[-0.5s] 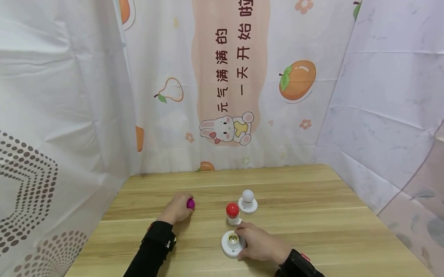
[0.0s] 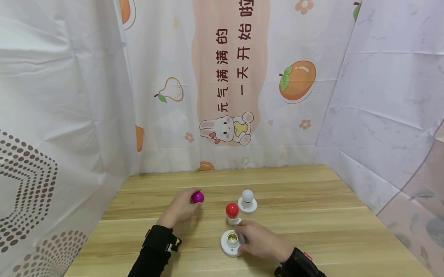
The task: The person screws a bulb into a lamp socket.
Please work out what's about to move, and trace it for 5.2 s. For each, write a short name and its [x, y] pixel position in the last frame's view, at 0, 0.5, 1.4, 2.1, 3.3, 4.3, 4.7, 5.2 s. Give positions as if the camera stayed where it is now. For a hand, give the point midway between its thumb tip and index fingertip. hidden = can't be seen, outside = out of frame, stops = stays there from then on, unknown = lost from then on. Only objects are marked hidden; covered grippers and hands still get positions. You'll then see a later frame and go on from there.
purple light bulb: [198, 198] [214, 199] [233, 211] [243, 206] [244, 206] [241, 210] [239, 212] [237, 215]
round white lamp socket with brass thread: [232, 242] [232, 242] [232, 242] [232, 242] [234, 242] [234, 232] stops
left hand: [204, 198] [222, 200] [234, 213] [230, 220] [238, 249] [240, 237] [240, 231] [243, 231]
right hand: [239, 245] [239, 222] [233, 215] [243, 209] [245, 210] [242, 214] [238, 216] [237, 219]

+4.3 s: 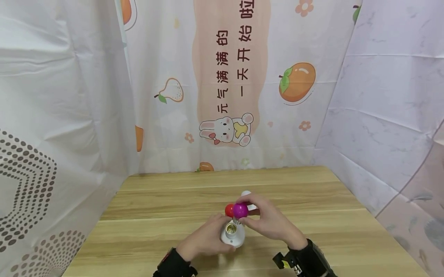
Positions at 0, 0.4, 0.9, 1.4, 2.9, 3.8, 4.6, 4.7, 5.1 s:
round white lamp socket with brass thread: [233, 233] [232, 231] [233, 232] [231, 229] [230, 223] [228, 219] stops
left hand: [239, 238] [239, 232] [242, 232] [239, 232] [239, 224] [238, 219] [238, 218] stops

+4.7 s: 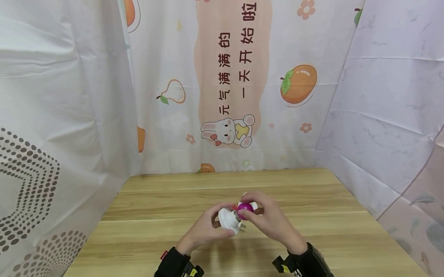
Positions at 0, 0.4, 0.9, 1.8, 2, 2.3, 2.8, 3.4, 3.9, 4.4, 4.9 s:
left hand: [239, 219] [237, 217] [233, 217] [233, 213] stops

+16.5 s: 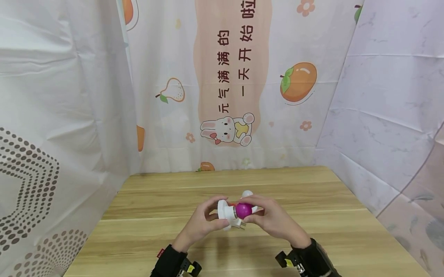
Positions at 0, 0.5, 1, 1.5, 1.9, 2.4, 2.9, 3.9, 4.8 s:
purple light bulb: [243, 210] [244, 211] [243, 210] [242, 210] [242, 211] [243, 211] [244, 211] [243, 209] [236, 198]
right hand: [244, 214] [243, 213] [242, 213] [243, 215] [243, 216] [244, 216] [243, 215] [243, 209] [234, 217]

